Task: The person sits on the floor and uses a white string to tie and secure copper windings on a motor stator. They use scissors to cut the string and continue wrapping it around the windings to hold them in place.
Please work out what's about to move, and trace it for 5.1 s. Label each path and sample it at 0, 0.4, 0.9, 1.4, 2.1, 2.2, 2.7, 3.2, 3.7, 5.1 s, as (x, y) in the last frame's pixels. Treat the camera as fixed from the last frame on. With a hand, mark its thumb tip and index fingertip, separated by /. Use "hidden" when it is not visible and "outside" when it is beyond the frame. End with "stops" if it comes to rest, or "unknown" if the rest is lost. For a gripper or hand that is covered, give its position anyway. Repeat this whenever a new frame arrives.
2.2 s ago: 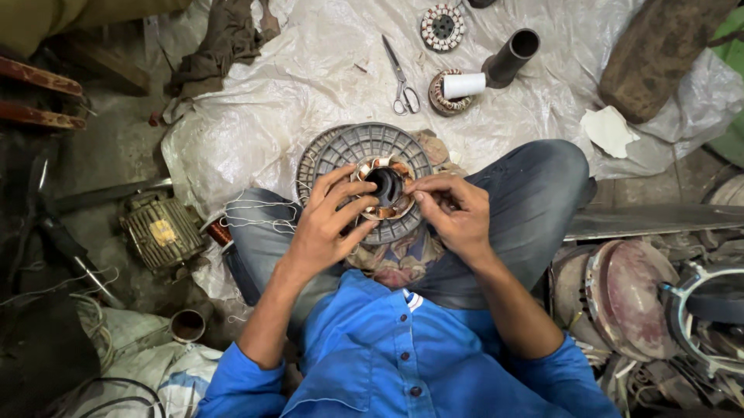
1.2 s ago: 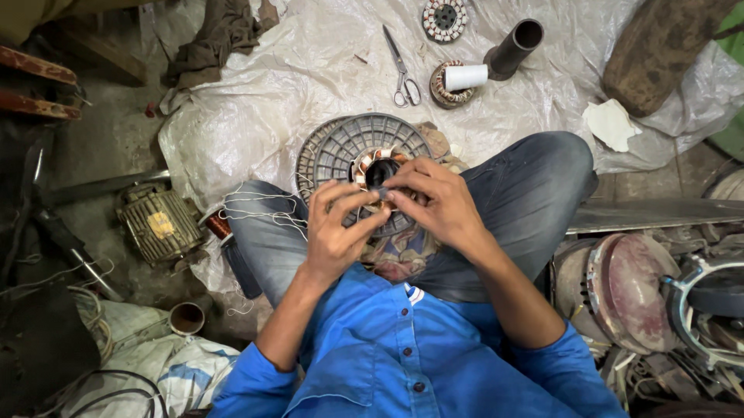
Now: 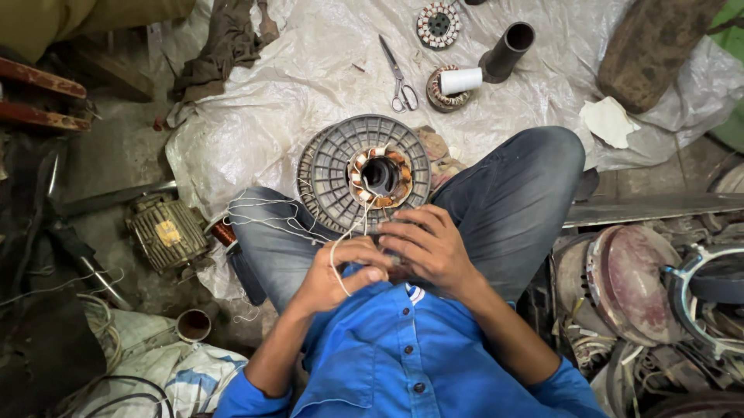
white string: (314, 236) (335, 203) (365, 208) (401, 203) (402, 201) (394, 203) (433, 197) (458, 189) (420, 203) (455, 193)
left hand: (379, 271)/(383, 262) (370, 236)/(357, 192) (390, 213)/(371, 179) (382, 229)/(373, 195) (373, 235)/(368, 200) (373, 235)/(368, 199) (376, 242)/(368, 205) (373, 243)/(370, 207) (370, 242)/(364, 204) (315, 280)/(342, 246)
right hand: (398, 248)/(383, 234) (410, 217)/(404, 219) (459, 223)/(450, 221) (452, 206)/(471, 179) (441, 208)/(457, 179) (415, 221)/(423, 203) (529, 173)/(562, 144) (634, 144)/(631, 158) (443, 209)/(450, 208) unknown

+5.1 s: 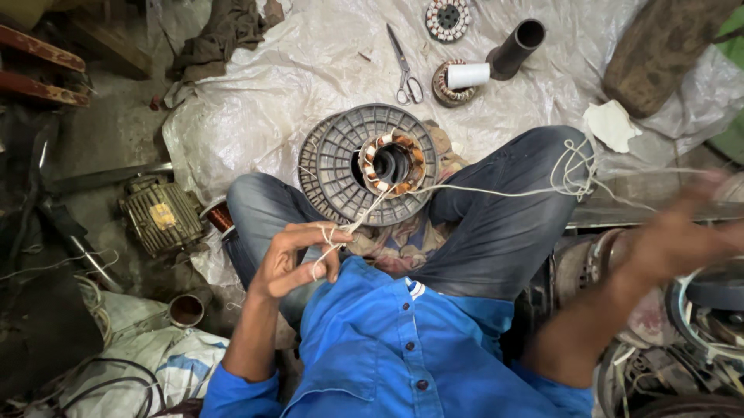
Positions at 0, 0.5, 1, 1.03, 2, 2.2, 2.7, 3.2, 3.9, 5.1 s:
white string: (465, 188) (449, 189) (454, 191) (448, 191) (449, 182) (455, 181) (496, 181) (507, 173) (506, 174) (521, 184)
left hand: (321, 271)/(348, 238) (304, 281)/(330, 251) (282, 281)/(296, 252) (277, 285)/(288, 258) (271, 272)/(276, 255) (310, 245)/(318, 241) (378, 216)/(391, 201) (391, 197)/(387, 175) stops

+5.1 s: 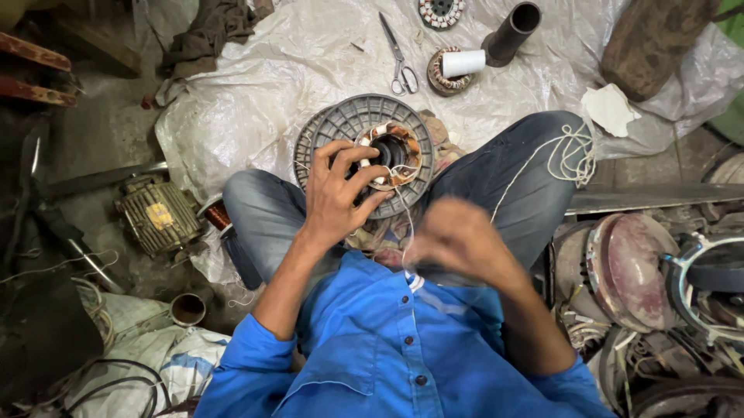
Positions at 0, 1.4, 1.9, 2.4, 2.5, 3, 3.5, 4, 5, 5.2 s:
white string: (517, 174) (507, 188) (502, 192) (500, 191) (497, 194) (500, 197) (423, 220) (424, 208) (388, 246) (355, 207)
left hand: (389, 195)/(383, 173) (384, 198)/(383, 176) (384, 193)/(380, 172) (384, 195)/(378, 175) (382, 195)/(377, 175) (389, 195)/(381, 171) (360, 211)/(363, 211) (352, 226)/(347, 226) (372, 255)/(380, 238) (208, 225)/(219, 229)
right hand: (411, 264)/(424, 247) (414, 203)/(411, 208) (399, 247)/(400, 251) (369, 266)/(370, 262) (360, 271)/(362, 265) (361, 288)/(363, 274) (468, 233)/(463, 230) (491, 186)/(482, 182) (410, 252)/(411, 240) (465, 205)/(470, 197)

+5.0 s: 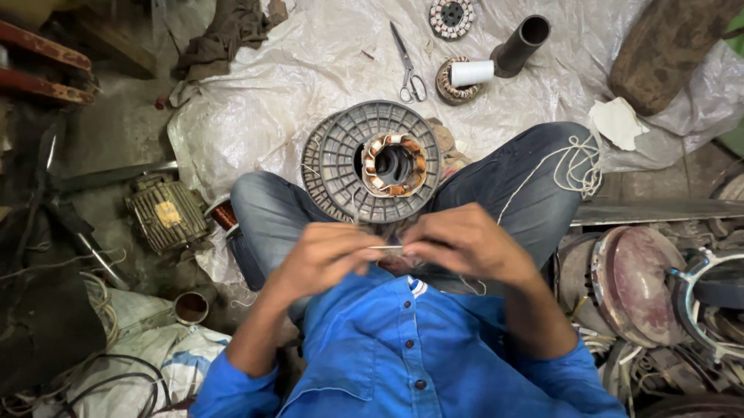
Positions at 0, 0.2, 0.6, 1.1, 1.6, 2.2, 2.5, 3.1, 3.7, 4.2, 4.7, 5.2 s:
white string: (389, 247) (358, 208) (388, 254) (354, 191) (323, 173) (336, 175) (407, 196) (319, 191) (323, 187) (335, 208) (315, 223) (321, 221)
left hand: (374, 256)/(382, 239) (212, 221)/(222, 225) (375, 271)/(373, 233) (262, 201)/(217, 180) (100, 164)/(101, 160) (212, 171)/(225, 176) (376, 241)/(366, 200) (245, 214)/(203, 193) (144, 208)/(178, 208) (283, 232)/(270, 206) (379, 264)/(388, 273) (413, 270)/(419, 275)
right hand: (411, 253)/(413, 242) (468, 208)/(473, 201) (403, 256)/(408, 247) (450, 202)/(458, 193) (483, 178)/(488, 171) (492, 173)/(494, 168) (422, 224)/(427, 216) (450, 203)/(452, 195) (482, 174)/(482, 165) (435, 213)/(434, 201) (396, 270)/(390, 259) (503, 177)/(489, 183)

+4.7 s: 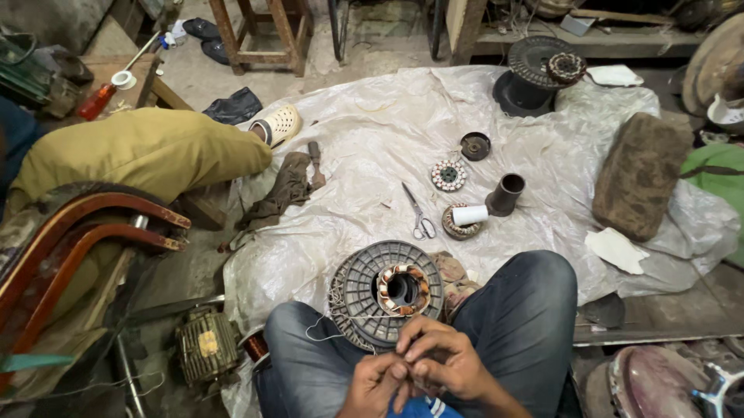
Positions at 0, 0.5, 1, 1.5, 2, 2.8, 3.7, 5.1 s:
white string: (349, 325) (354, 325) (362, 315) (360, 309) (329, 314) (332, 315) (402, 336) (439, 299)
left hand: (404, 367)/(414, 380) (436, 377)/(444, 385) (413, 342)/(406, 328) (411, 318)/(409, 312) (407, 315)/(400, 291) (406, 326)/(408, 316) (418, 375)/(429, 374) (393, 334)/(403, 338)
right hand: (417, 366)/(411, 357) (497, 284)/(487, 289) (426, 340)/(427, 327) (433, 312)/(434, 305) (437, 288)/(436, 284) (429, 302)/(428, 283) (439, 364)/(429, 342) (518, 270)/(537, 247)

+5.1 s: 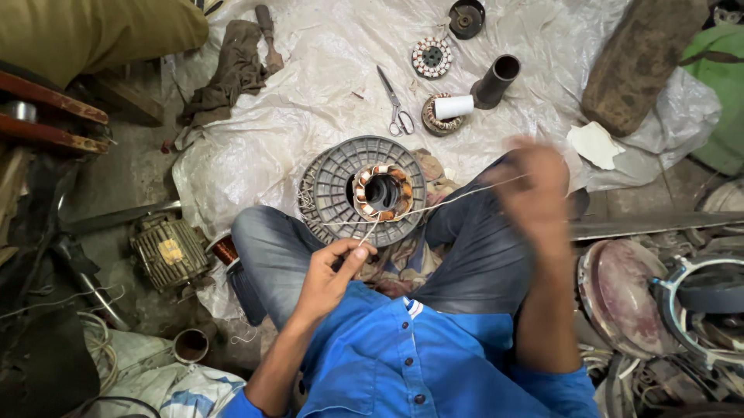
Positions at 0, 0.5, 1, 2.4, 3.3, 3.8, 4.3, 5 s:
white string: (413, 212) (442, 203) (439, 206) (448, 200) (415, 216) (460, 188) (465, 189) (470, 189)
left hand: (363, 251)/(373, 254) (359, 252)/(369, 255) (358, 252)/(367, 255) (346, 248)/(355, 251) (347, 259)/(356, 261) (359, 243)/(373, 240) (372, 213)/(370, 188) (384, 228)/(379, 206)
right hand: (501, 178)/(526, 152) (620, 142)/(634, 142) (548, 170)/(549, 177) (568, 150)/(587, 139) (446, 213)/(449, 207) (388, 242)/(386, 223) (393, 239)/(395, 229) (385, 209)/(396, 203)

